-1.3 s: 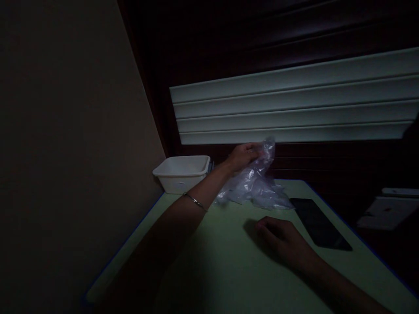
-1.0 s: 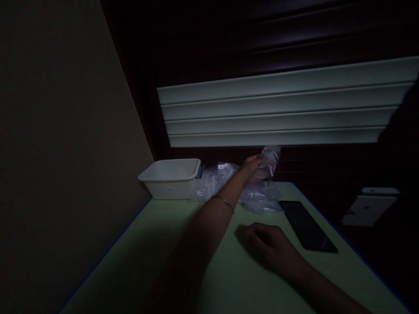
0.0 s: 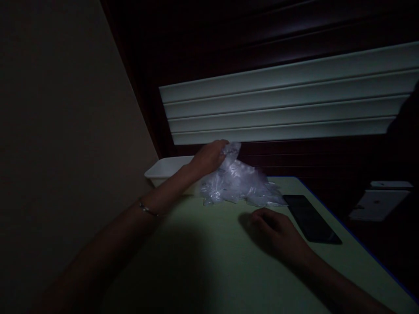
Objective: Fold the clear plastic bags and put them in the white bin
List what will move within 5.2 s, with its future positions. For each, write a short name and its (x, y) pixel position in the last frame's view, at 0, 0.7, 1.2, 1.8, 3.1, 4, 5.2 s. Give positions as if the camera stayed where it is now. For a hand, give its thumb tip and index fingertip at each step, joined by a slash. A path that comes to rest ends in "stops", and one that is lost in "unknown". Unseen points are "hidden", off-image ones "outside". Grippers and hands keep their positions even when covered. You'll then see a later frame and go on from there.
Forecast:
clear plastic bag: (224, 170) (229, 225) (233, 240) (238, 255) (239, 260) (241, 259) (240, 265)
left hand: (224, 157)/(228, 145) (233, 268)/(241, 226) (230, 271)/(235, 254) (229, 274)/(223, 269) (234, 295)/(237, 269) outside/(253, 270) outside/(253, 280)
right hand: (254, 217)/(252, 223) (257, 212)/(257, 202) (261, 217)/(260, 203) (264, 212)/(263, 204) (255, 213)/(250, 217) (258, 212)/(257, 213) (253, 208)/(252, 212)

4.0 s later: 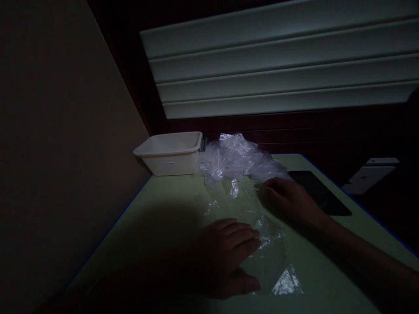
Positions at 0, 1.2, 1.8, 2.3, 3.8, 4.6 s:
clear plastic bag: (250, 235) (249, 241) stops
left hand: (263, 296)/(266, 246) (262, 305)/(266, 256) (261, 306)/(267, 257) (261, 305)/(267, 256) (247, 261)/(247, 227) (248, 262)/(247, 226)
right hand: (266, 188)/(263, 189) (261, 184)/(258, 189) (255, 194)/(252, 187) (251, 197)/(249, 199) (253, 193)/(247, 189) (248, 183)/(243, 182)

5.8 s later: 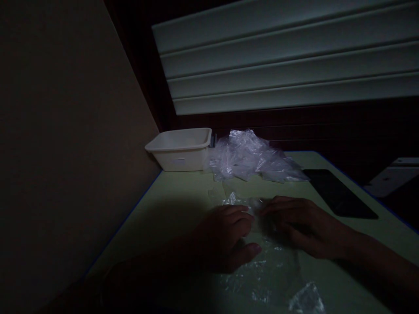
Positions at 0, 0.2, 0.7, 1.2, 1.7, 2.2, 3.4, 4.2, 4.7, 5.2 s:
clear plastic bag: (263, 250) (264, 251) (264, 252) (259, 252) (256, 252) (256, 254) (257, 256) stops
left hand: (259, 253)/(251, 241) (260, 258)/(260, 226) (263, 263)/(262, 234) (222, 193)/(225, 191) (224, 194)/(224, 188) (223, 193)/(221, 188) (230, 195)/(223, 165) (228, 193)/(220, 165) (231, 199)/(230, 164) (237, 212)/(241, 189)
right hand: (279, 229)/(277, 240) (279, 222)/(273, 229) (276, 229)/(265, 227) (271, 227)/(271, 233) (268, 231)/(248, 218) (266, 232)/(252, 225) stops

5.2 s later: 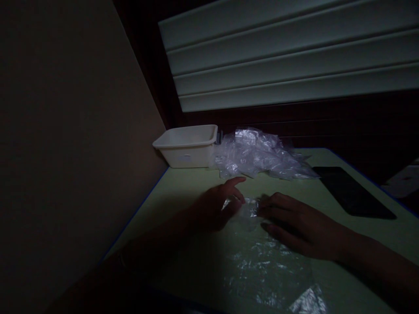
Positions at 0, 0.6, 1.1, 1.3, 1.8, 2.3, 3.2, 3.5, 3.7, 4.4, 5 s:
clear plastic bag: (264, 253) (265, 254) (265, 255) (264, 257) (262, 257) (263, 258) (265, 258) (264, 257) (265, 257) (273, 254) (274, 253)
left hand: (243, 207)/(247, 185) (243, 217)/(249, 206) (244, 217)/(249, 205) (240, 209)/(244, 199) (213, 192)/(214, 189) (215, 192)/(216, 188) (233, 208)/(237, 207) (241, 215)/(246, 214) (240, 217)/(249, 218) (242, 222)/(250, 221) (243, 223)/(252, 221)
right hand: (271, 228)/(257, 219) (273, 230)/(260, 220) (271, 236)/(251, 222) (268, 242)/(249, 231) (267, 242)/(250, 232) (268, 241)/(251, 231) (268, 241)/(252, 232) (269, 239)/(252, 229) (271, 235)/(255, 228) (296, 219)/(311, 232) (300, 226)/(309, 235)

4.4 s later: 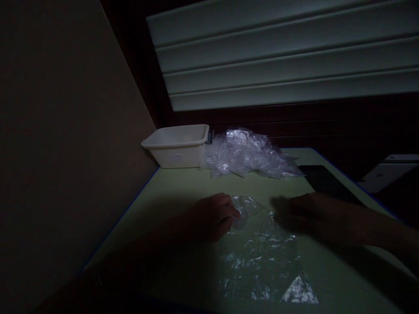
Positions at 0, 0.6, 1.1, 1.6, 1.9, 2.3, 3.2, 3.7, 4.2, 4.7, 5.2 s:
clear plastic bag: (262, 250) (263, 249) (266, 246) (266, 239) (268, 239) (267, 239) (266, 239) (268, 240) (262, 238) (257, 237) (255, 235)
left hand: (232, 220)/(241, 219) (234, 221)/(242, 219) (239, 220)/(244, 217) (248, 221)/(252, 217) (255, 230)/(265, 218) (258, 233)/(265, 218) (260, 241)/(268, 218) (261, 243)/(268, 217) (252, 209)/(261, 200) (245, 204)/(254, 198) (241, 201)/(249, 196)
right hand: (283, 216)/(297, 227) (286, 222)/(295, 230) (286, 210)/(290, 216) (275, 200)/(273, 197) (277, 197)/(273, 194) (274, 198)/(268, 195) (268, 198)/(264, 189) (270, 202)/(263, 188) (266, 200)/(258, 193) (275, 199)/(269, 194) (282, 209)/(289, 218)

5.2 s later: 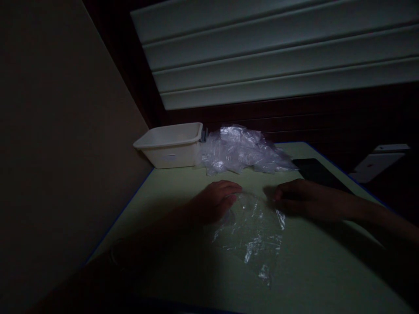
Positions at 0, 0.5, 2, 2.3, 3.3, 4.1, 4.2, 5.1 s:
left hand: (236, 197)/(245, 193) (234, 197)/(243, 192) (233, 205)/(243, 195) (235, 206)/(243, 198) (236, 208)/(243, 199) (237, 212)/(245, 201) (238, 213)/(245, 200) (221, 199)/(229, 199)
right hand: (277, 204)/(284, 212) (278, 204)/(286, 211) (254, 208)/(248, 208) (254, 211)/(251, 213) (266, 208)/(264, 213) (266, 211)/(257, 214) stops

